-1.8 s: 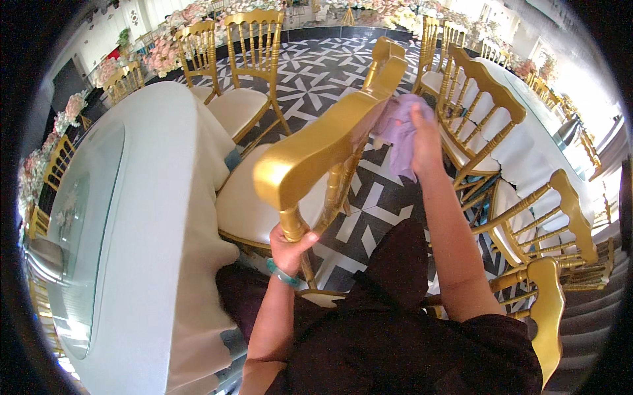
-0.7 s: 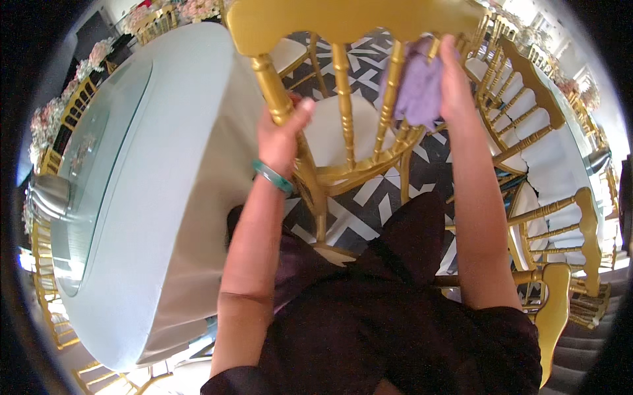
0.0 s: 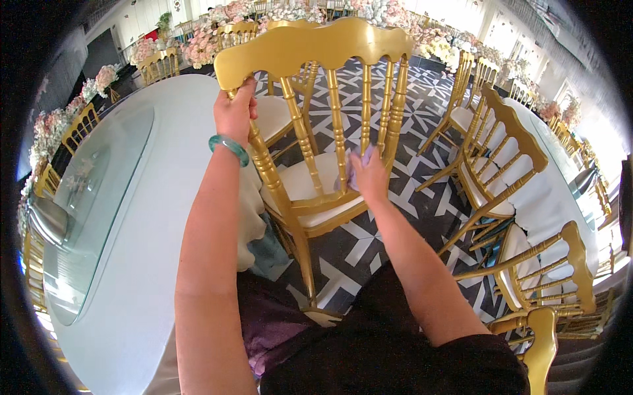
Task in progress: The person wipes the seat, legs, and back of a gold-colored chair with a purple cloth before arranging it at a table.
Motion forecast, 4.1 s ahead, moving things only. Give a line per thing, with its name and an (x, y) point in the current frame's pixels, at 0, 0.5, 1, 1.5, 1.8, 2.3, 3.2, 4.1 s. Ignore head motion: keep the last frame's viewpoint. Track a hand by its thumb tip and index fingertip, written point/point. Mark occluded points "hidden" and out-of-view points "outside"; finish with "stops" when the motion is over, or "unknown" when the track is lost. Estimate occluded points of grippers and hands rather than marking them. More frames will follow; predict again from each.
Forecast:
gold chair with white seat: (321, 158) (317, 158) (309, 159) (310, 154) (312, 157) (313, 160) (313, 162) (310, 165)
purple cloth: (354, 168) (373, 144) (324, 89) (325, 158) (331, 172) (316, 90) (338, 175) (286, 113)
right hand: (351, 155)/(365, 155) (365, 129)/(371, 124) (317, 91)/(341, 74) (324, 159)/(337, 149) (332, 168)/(339, 156) (318, 85)/(327, 75) (342, 182)/(346, 166) (281, 94)/(294, 83)

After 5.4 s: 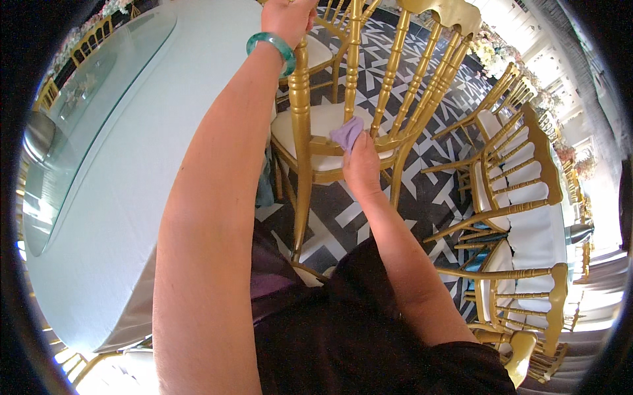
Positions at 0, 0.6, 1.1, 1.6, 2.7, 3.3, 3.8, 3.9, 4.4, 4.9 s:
gold chair with white seat: (354, 109) (351, 106) (358, 95) (355, 100) (353, 106) (358, 97) (359, 100) (354, 107) (372, 97) (377, 108)
purple cloth: (347, 133) (340, 132) (326, 102) (308, 67) (305, 71) (306, 129) outside outside outside (467, 11)
left hand: outside outside outside/(314, 2) outside outside/(323, 3) outside/(310, 4) (323, 1)/(314, 9) (315, 3)/(310, 8) (316, 3)/(308, 10) (321, 6)/(310, 12)
right hand: (351, 148)/(354, 133) (323, 147)/(318, 127) (333, 105)/(337, 84) (294, 82)/(316, 60) (282, 77)/(306, 64) (303, 136)/(305, 127) outside outside outside (461, 7)/outside

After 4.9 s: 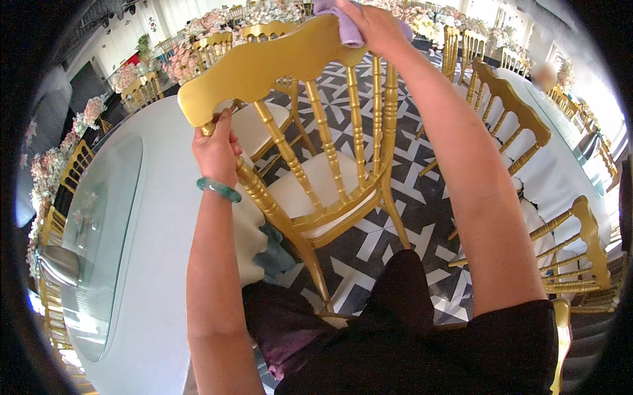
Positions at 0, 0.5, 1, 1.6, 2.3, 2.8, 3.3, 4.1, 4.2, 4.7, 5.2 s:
gold chair with white seat: (316, 168) (325, 179) (342, 160) (325, 151) (328, 150) (331, 156) (329, 159) (332, 168) stops
purple cloth: (351, 22) (405, 41) (475, 64) (368, 31) (416, 34) (413, 89) (401, 136) (422, 75) (419, 79) (414, 98) (398, 157)
left hand: (226, 112)/(223, 119) (256, 107)/(252, 115) (274, 75)/(266, 81) (238, 95)/(235, 101) (237, 98)/(233, 104) stops
right hand: (344, 22)/(336, 6) (390, 27)/(389, 7) (423, 33)/(418, 12) (362, 16)/(377, 24) (410, 40)/(422, 33) (407, 91)/(414, 89) (392, 140)/(407, 131) (405, 76)/(410, 69) (405, 82)/(411, 76) (400, 102)/(405, 95) (388, 157)/(395, 149)

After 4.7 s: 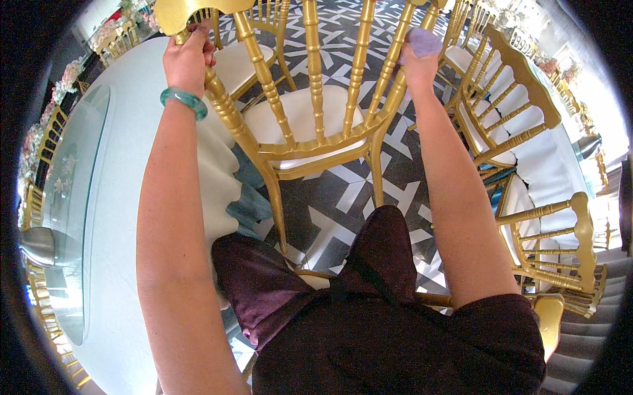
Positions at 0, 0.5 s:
purple cloth: (423, 42) (395, 105)
right hand: (406, 44)/(413, 38) (383, 103)/(392, 96)

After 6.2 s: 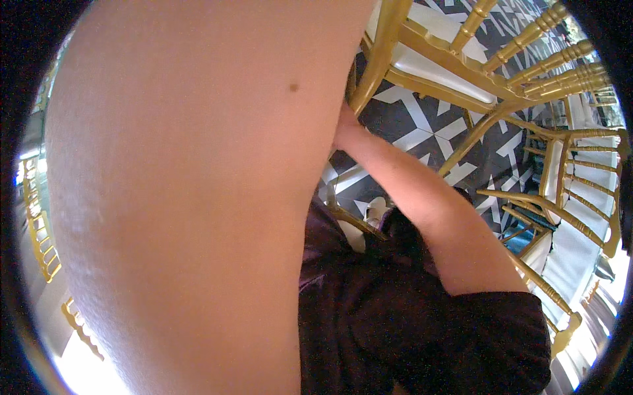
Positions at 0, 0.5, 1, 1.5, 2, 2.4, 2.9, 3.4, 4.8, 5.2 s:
gold chair with white seat: hidden hidden (480, 49) (495, 55) (490, 38) (504, 44) (522, 49) (542, 38) (495, 28) (488, 39)
purple cloth: hidden (333, 114) (364, 61) (480, 108) (422, 85) (539, 138) (519, 133) (592, 109) (550, 85) (533, 88)
right hand: (306, 112)/(313, 87) (316, 131)/(313, 120) (385, 88)/(375, 79) (478, 114)/(487, 103) (428, 102)/(439, 87) (542, 138)/(549, 131) (522, 127)/(524, 117) (589, 96)/(591, 91) (552, 89)/(554, 87) (534, 88)/(531, 82)

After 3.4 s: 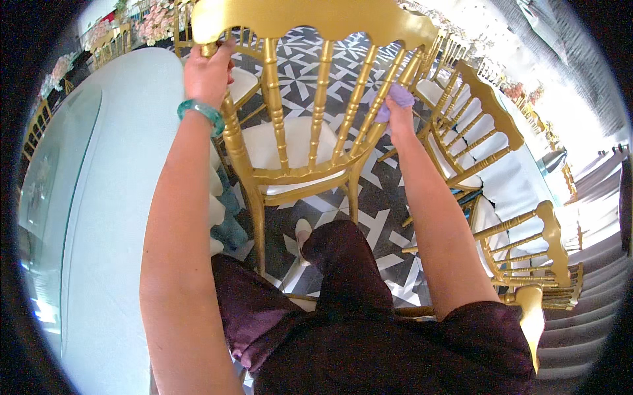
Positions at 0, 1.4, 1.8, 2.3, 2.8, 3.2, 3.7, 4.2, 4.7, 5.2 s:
gold chair with white seat: (302, 128) (291, 137) (301, 138) (303, 135) (301, 137) (299, 140) (291, 142) (297, 142) (280, 150) (278, 147)
purple cloth: (396, 99) (366, 116) (358, 131) (344, 175) (346, 161) (344, 169) (352, 248) (347, 179) (346, 244) (351, 185)
left hand: (232, 39)/(224, 48) (217, 37)/(215, 44) (205, 37)/(198, 44) (208, 38)/(201, 42) (210, 37)/(205, 41) (202, 39)/(199, 42) (193, 38)/(189, 44) (199, 35)/(195, 44) (178, 39)/(175, 50) (179, 39)/(176, 50)
right hand: (386, 96)/(389, 88) (368, 118)/(371, 114) (356, 132)/(355, 128) (338, 176)/(345, 166) (337, 155)/(342, 146) (336, 166)/(348, 157) (348, 236)/(353, 231) (337, 178)/(342, 175) (347, 236)/(348, 235) (346, 186)/(341, 189)

